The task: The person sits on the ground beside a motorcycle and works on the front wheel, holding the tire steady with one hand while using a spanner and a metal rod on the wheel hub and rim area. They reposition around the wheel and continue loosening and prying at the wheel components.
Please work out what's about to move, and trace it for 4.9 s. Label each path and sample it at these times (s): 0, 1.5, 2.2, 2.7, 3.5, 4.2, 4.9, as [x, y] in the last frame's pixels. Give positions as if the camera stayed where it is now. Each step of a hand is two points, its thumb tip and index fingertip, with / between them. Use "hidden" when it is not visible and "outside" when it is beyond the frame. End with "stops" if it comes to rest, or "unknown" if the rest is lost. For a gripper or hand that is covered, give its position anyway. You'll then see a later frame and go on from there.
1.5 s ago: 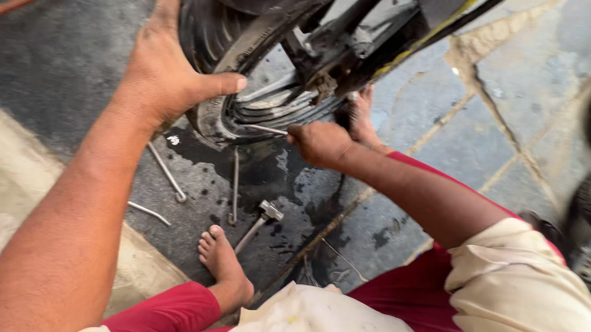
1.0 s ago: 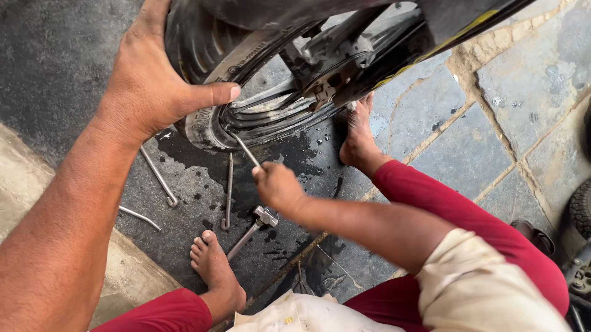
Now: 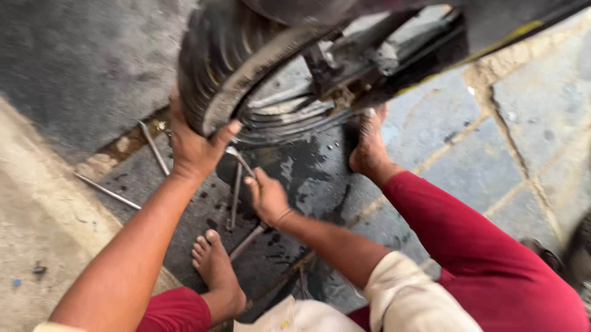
metal tire lever: [257, 182] [256, 120] [286, 127] [292, 138] [303, 141] [261, 184] [259, 183]
left hand: [242, 120]/[183, 65] [245, 97]/[185, 48] [242, 120]/[189, 56] [248, 120]/[199, 65] [250, 120]/[202, 70] [251, 122]/[205, 65] [252, 119]/[212, 54]
right hand: [244, 176]/[250, 176] [258, 142]/[248, 131] [278, 131]/[270, 127] [288, 137]/[289, 128] [290, 144]/[299, 153] [260, 180]/[257, 188] [254, 177]/[254, 185]

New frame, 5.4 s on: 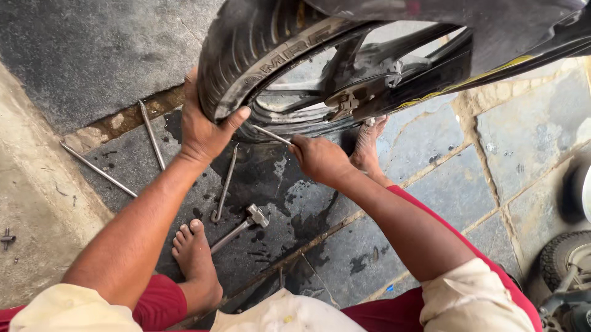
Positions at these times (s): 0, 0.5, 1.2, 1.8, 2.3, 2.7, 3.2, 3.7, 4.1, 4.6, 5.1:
metal tire lever: [297, 148] [268, 136] [281, 146] [294, 151] [280, 166] [302, 150] [247, 184] [212, 177] [260, 182] [263, 130] [268, 133]
motorcycle front wheel with black tire: [314, 74] [319, 68] [311, 70] [311, 73] [322, 79] [319, 79] [315, 82] [314, 82] [319, 81] stops
left hand: [252, 112]/[210, 67] [252, 105]/[205, 38] [241, 107]/[206, 35] [246, 106]/[208, 44] [253, 118]/[217, 50] [251, 116]/[214, 58] [255, 117]/[219, 48] [257, 116]/[214, 41] [262, 109]/[219, 45] [271, 98]/[231, 25] [266, 118]/[215, 30]
right hand: [294, 148]/[300, 149] [273, 141]/[260, 122] [282, 156]/[290, 150] [297, 161]/[301, 160] [278, 162]/[282, 170] [288, 152]/[294, 154] [244, 178]/[236, 193] [204, 167]/[195, 174] [261, 180]/[259, 176] [268, 146]/[255, 127] [273, 142]/[262, 133]

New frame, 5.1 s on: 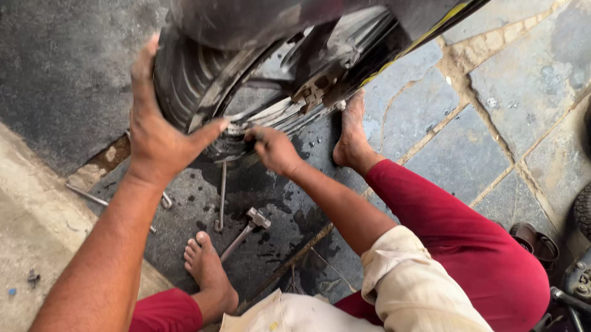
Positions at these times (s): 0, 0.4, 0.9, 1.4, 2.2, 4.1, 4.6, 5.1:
metal tire lever: [254, 136] [251, 141] [275, 156] [293, 139] [217, 179] [307, 196] stops
motorcycle front wheel with black tire: [275, 76] [275, 75] [276, 74] [274, 77] [281, 91] [279, 68] [291, 62] [298, 69]
left hand: [231, 124]/[153, 51] [223, 116]/[154, 54] [225, 124]/[148, 44] [223, 126]/[164, 58] [236, 130]/[181, 73] [239, 57]/outside [231, 87]/[148, 7] [243, 80]/[174, 4]
right hand: [261, 144]/[249, 138] [254, 149]/[243, 133] [273, 156]/[283, 153] [289, 147]/[291, 143] [207, 174]/[204, 183] unknown

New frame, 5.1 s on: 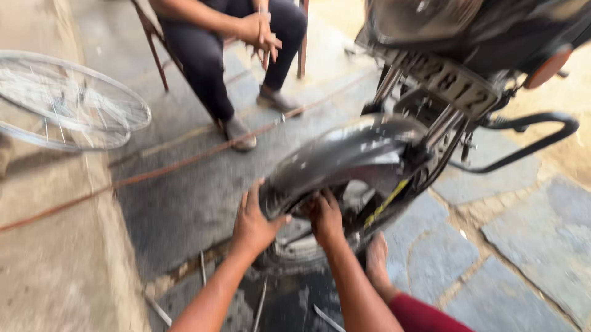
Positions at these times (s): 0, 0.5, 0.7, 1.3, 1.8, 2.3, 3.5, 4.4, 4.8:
metal tire lever: [334, 324] [334, 324] [334, 324] [334, 324] [334, 324] [334, 324] [334, 324] [334, 266] [321, 268]
motorcycle front wheel with black tire: [328, 214] [327, 205] [326, 207] [323, 211] [327, 212] [320, 217] [305, 219] stops
left hand: [291, 217]/[261, 177] [291, 208]/[262, 168] [292, 207]/[258, 166] [284, 220]/[257, 193] [290, 218]/[263, 177] [284, 220]/[257, 180] [268, 223]/[246, 194] [270, 235]/[242, 188] [275, 234]/[248, 192]
right hand: [316, 190]/[310, 181] [316, 219]/[313, 220] [336, 230]/[335, 236] [342, 237]/[346, 239] [283, 268]/[292, 250] [275, 276]/[280, 262] [305, 284]/[303, 267] [326, 274]/[330, 272] [311, 278]/[317, 276]

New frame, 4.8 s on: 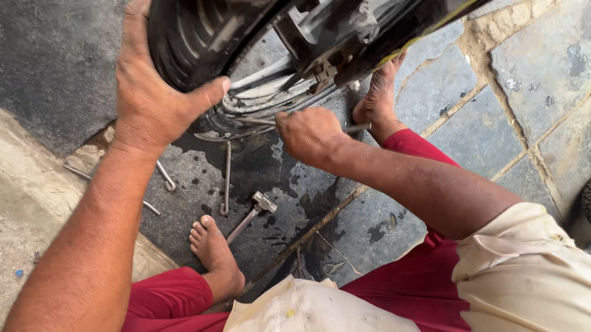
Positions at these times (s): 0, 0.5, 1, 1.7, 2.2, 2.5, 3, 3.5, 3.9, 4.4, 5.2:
metal tire lever: [300, 124] [262, 178] [248, 178] [279, 157] [284, 134] [256, 161] [248, 161] [262, 115] [257, 109] [288, 133] [291, 129]
motorcycle front wheel with black tire: [277, 51] [280, 55] [280, 50] [278, 46] [277, 49] [277, 49] [283, 55] [291, 44] [290, 43] [289, 47] [282, 48]
left hand: [229, 88]/[153, 5] [238, 92]/[171, 13] [234, 88]/outside [227, 82]/outside [225, 83]/[163, 5] [233, 80]/outside [234, 102]/[158, 39] [258, 44]/outside [239, 63]/outside [232, 66]/outside [243, 64]/outside
right hand: [285, 133]/[293, 129] [252, 168]/[257, 185] [241, 168]/[240, 186] [270, 155]/[276, 161] [268, 136]/[287, 146] [243, 156]/[252, 179] [240, 155]/[242, 155] [258, 125]/[241, 110] [258, 125]/[243, 108] [281, 132]/[283, 122] [276, 134]/[285, 133]

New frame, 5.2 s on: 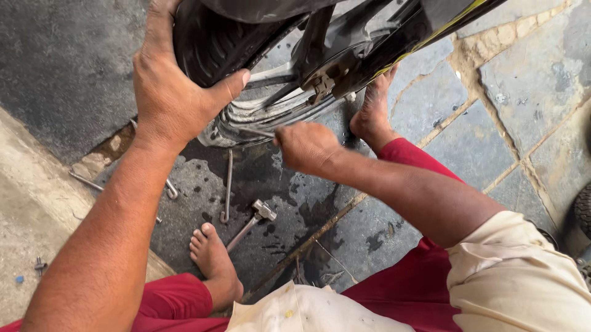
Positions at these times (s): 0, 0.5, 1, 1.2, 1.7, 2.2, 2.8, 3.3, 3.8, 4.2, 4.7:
metal tire lever: [291, 139] [308, 132] [301, 136] [276, 157] [247, 160] [264, 162] [239, 124] [257, 148] [300, 127] [265, 160] [246, 156]
motorcycle front wheel with black tire: [284, 63] [286, 63] [285, 64] [288, 67] [286, 68] [297, 60] [289, 60] [285, 56] [286, 59] [286, 59] [291, 65]
left hand: [248, 78]/[184, 1] [243, 80]/[176, 4] [245, 85]/[185, 9] [248, 84]/[188, 10] [246, 101]/[171, 46] [253, 69]/outside [236, 68]/outside [229, 72]/outside [233, 71]/outside [237, 72]/outside [249, 78]/outside
right hand: [276, 144]/[286, 143] [287, 132]/[299, 134] [277, 140]/[287, 138] [263, 153]/[271, 162] [241, 162]/[243, 165] [254, 152]/[244, 137] [248, 132]/[232, 115] [257, 140]/[263, 132] [291, 130]/[290, 122] [255, 158]/[262, 163] [239, 157]/[244, 157]

